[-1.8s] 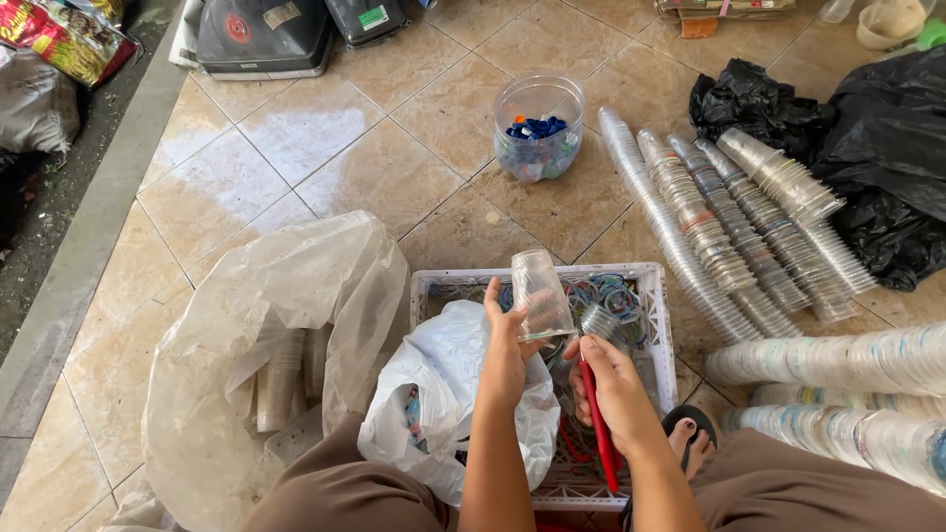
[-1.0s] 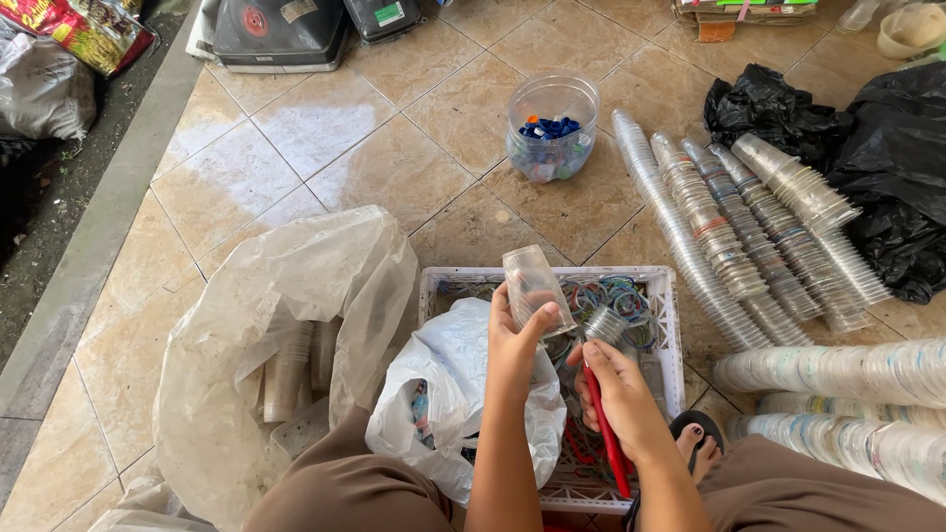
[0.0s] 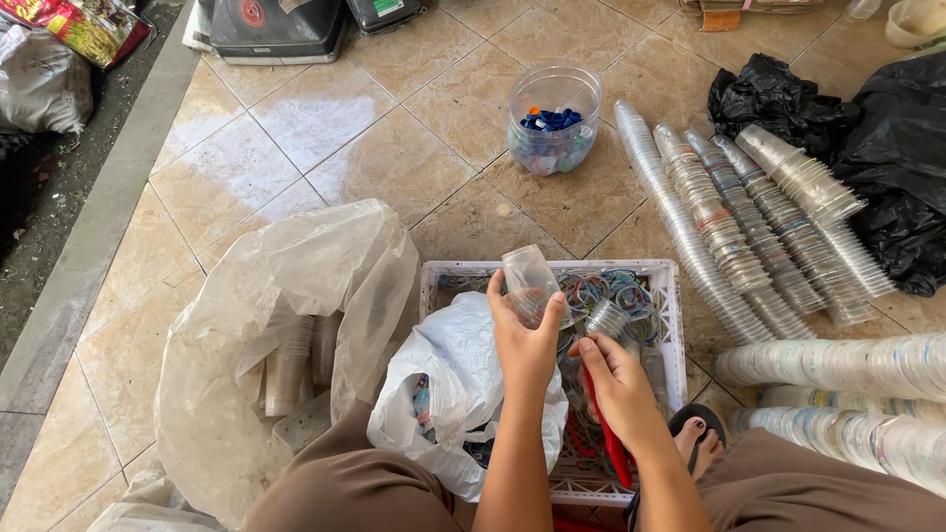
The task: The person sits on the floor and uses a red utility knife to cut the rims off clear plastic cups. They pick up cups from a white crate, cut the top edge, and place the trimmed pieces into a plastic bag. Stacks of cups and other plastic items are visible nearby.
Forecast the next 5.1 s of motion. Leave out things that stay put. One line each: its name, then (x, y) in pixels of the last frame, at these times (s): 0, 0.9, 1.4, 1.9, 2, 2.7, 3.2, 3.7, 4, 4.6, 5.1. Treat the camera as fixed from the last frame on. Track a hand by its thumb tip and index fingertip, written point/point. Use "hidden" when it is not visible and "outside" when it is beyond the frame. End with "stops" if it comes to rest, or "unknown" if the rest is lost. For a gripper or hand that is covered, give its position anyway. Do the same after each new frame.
clear plastic cup: (534, 288) (558, 284) (557, 286) (550, 280) (551, 280) (553, 279) (559, 285) (556, 282) stops
left hand: (561, 298)/(504, 271) (555, 302)/(541, 272) (519, 287)/(537, 261) (569, 308)/(526, 267) (578, 311)/(528, 265) (596, 300)/(523, 268) (596, 301)/(524, 271) (554, 303)/(525, 269) (560, 304)/(518, 269) (579, 303)/(520, 275) (571, 300)/(514, 280)
right hand: (587, 342)/(570, 358) (606, 337)/(585, 355) (603, 340)/(586, 357) (599, 339)/(582, 357) (601, 338)/(584, 355) (602, 331)/(584, 350) (600, 334)/(581, 350) (599, 334)/(581, 350) (595, 337)/(579, 354) (603, 333)/(584, 350) (593, 333)/(577, 350)

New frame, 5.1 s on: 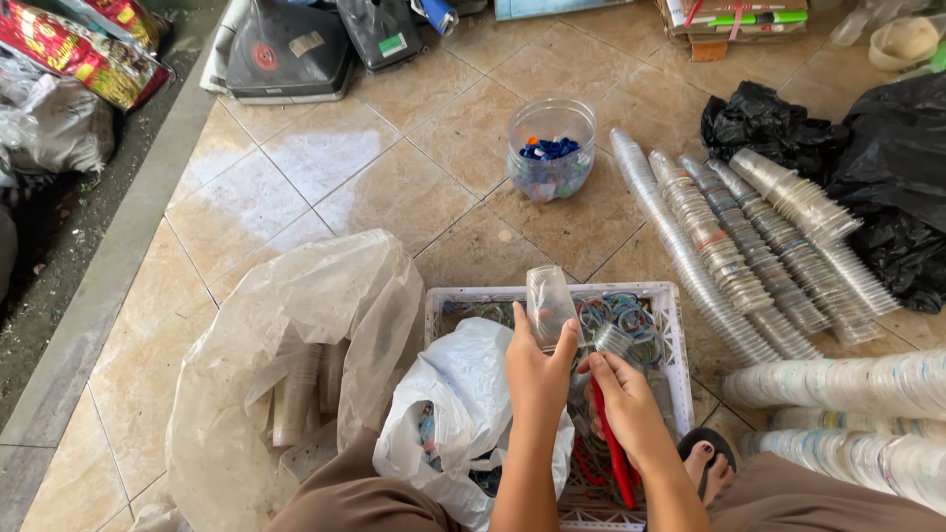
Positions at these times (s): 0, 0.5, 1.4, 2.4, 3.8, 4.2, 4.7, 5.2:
red utility knife: (610, 436) (614, 435) (619, 439) (618, 430) (571, 403) (472, 428) (466, 413) (472, 408)
clear plastic cup: (551, 307) (556, 307) (557, 313) (536, 310) (477, 328) (313, 365) (317, 364) (337, 353)
left hand: (571, 327)/(516, 309) (568, 334)/(535, 299) (586, 343)/(549, 304) (563, 332)/(527, 304) (505, 361)/(450, 324) (361, 354)/(297, 368) (357, 354)/(306, 367) (376, 345)/(325, 354)
right hand: (594, 360)/(579, 377) (605, 357)/(586, 374) (604, 358)/(587, 376) (604, 356)/(585, 351) (540, 373)/(543, 378) (464, 444)/(479, 450) (449, 439)/(468, 417) (467, 420)/(471, 395)

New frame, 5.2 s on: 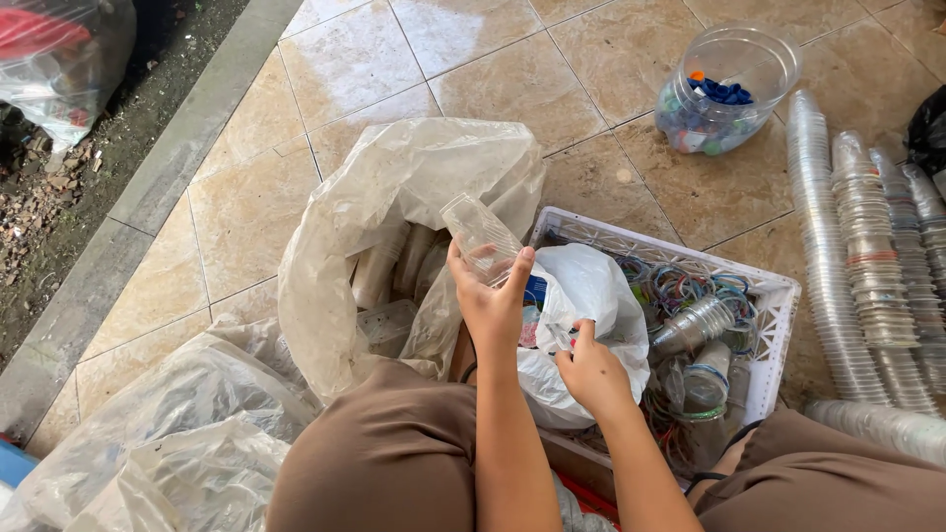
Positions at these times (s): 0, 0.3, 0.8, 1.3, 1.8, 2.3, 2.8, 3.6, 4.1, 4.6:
red utility knife: (573, 343) (589, 353) (606, 351) (606, 354) (604, 349) (589, 363) (710, 403) outside outside outside
clear plastic cup: (482, 239) (507, 235) (555, 233) (563, 246) (533, 245) (467, 258) (642, 242) outside outside outside
left hand: (535, 247)/(462, 235) (493, 241)/(517, 231) (533, 249)/(558, 226) (573, 270)/(557, 220) (566, 261)/(523, 247) (500, 242)/(448, 262) (698, 275)/(601, 230) outside outside outside
right hand: (567, 352)/(574, 329) (563, 315)/(578, 303) (576, 316)/(577, 298) (585, 308)/(585, 295) (585, 306)/(580, 306) (565, 317)/(567, 300) (738, 345)/(734, 322) outside outside outside

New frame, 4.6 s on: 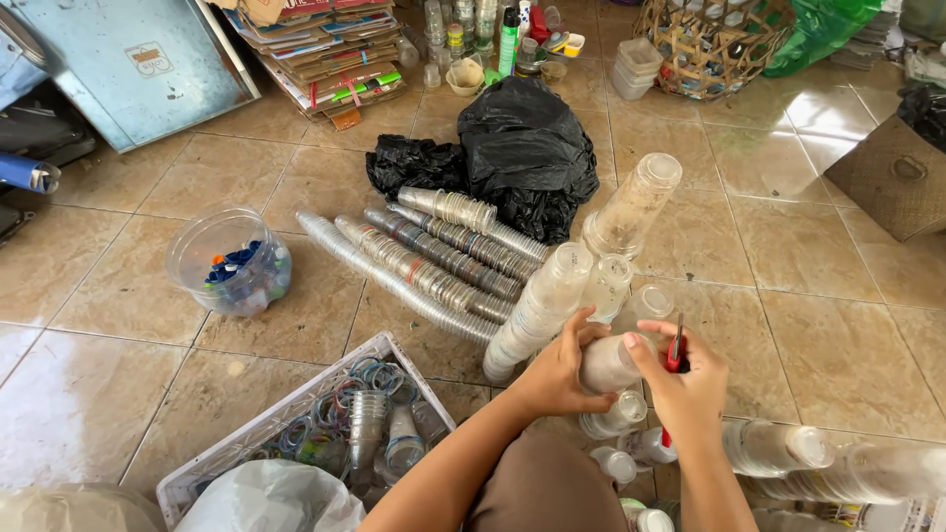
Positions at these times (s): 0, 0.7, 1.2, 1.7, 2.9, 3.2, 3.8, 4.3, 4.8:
red utility knife: (674, 377) (635, 382) (660, 391) (578, 410) (418, 483) (411, 434) (407, 419) stops
clear plastic cup: (618, 362) (594, 365) (597, 364) hidden hidden hidden hidden hidden hidden
left hand: (610, 402)/(591, 307) (585, 405)/(575, 335) (591, 413)/(578, 317) (412, 385)/(438, 401) (373, 531)/(374, 528) (380, 481)/(385, 473) (420, 484)/(415, 499) (415, 491)/(415, 486) (417, 484)/(413, 480)
right hand: (632, 341)/(641, 327) (599, 341)/(609, 342) (631, 331)/(643, 330) (537, 309)/(540, 319) (414, 502)/(429, 490) (400, 455)/(417, 446) (396, 438)/(411, 423) stops

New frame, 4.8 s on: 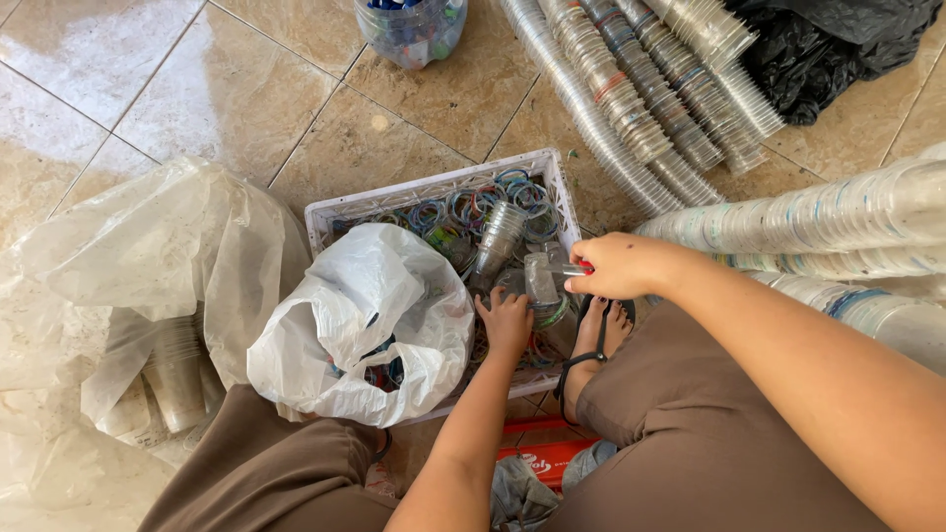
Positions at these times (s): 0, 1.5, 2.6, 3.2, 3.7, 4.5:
red utility knife: (582, 269) (574, 265) (615, 218) (621, 227) (632, 224) (628, 214)
clear plastic cup: hidden (530, 261) (560, 264) (550, 246) (546, 238) hidden
left hand: (529, 312)/(527, 307) (535, 275)/(531, 277) (514, 253)/(512, 238) (540, 290)/(537, 279) (555, 281)/(557, 251) (552, 267)/(548, 268)
right hand: (572, 285)/(583, 272) (572, 282)/(598, 279) (601, 234)/(622, 237) (615, 235)/(632, 243) (623, 233)/(635, 231) (614, 229)/(632, 231)

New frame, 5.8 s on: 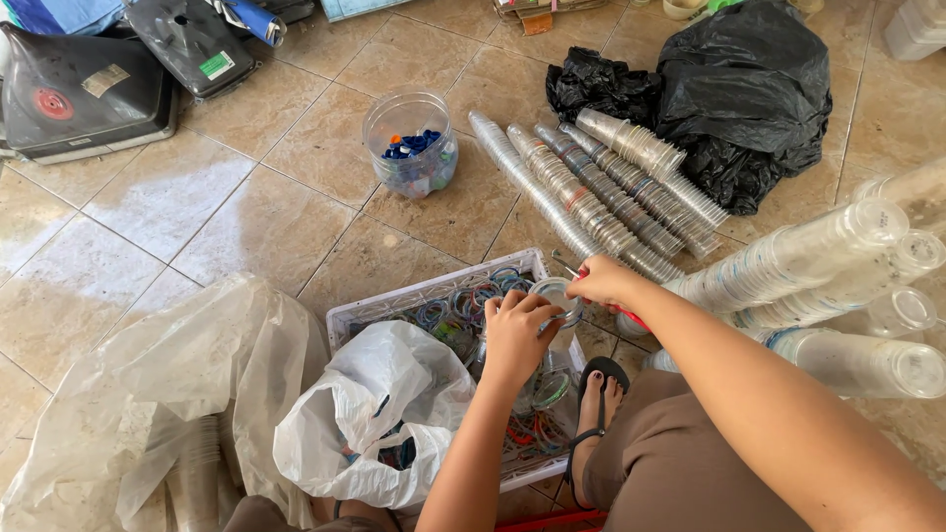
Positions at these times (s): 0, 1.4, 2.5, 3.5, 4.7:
red utility knife: (599, 291) (594, 291) (594, 277) (536, 269) (522, 294)
clear plastic cup: (553, 304) (542, 304) (556, 284) (430, 285) (350, 275)
left hand: (562, 315)/(564, 315) (567, 325)/(527, 279) (518, 304)/(508, 285) (458, 298)/(455, 297) (412, 264)/(409, 265)
right hand: (569, 295)/(581, 289) (563, 295)/(565, 292) (561, 269)/(565, 267) (490, 258)/(497, 251) (502, 256)/(487, 269)

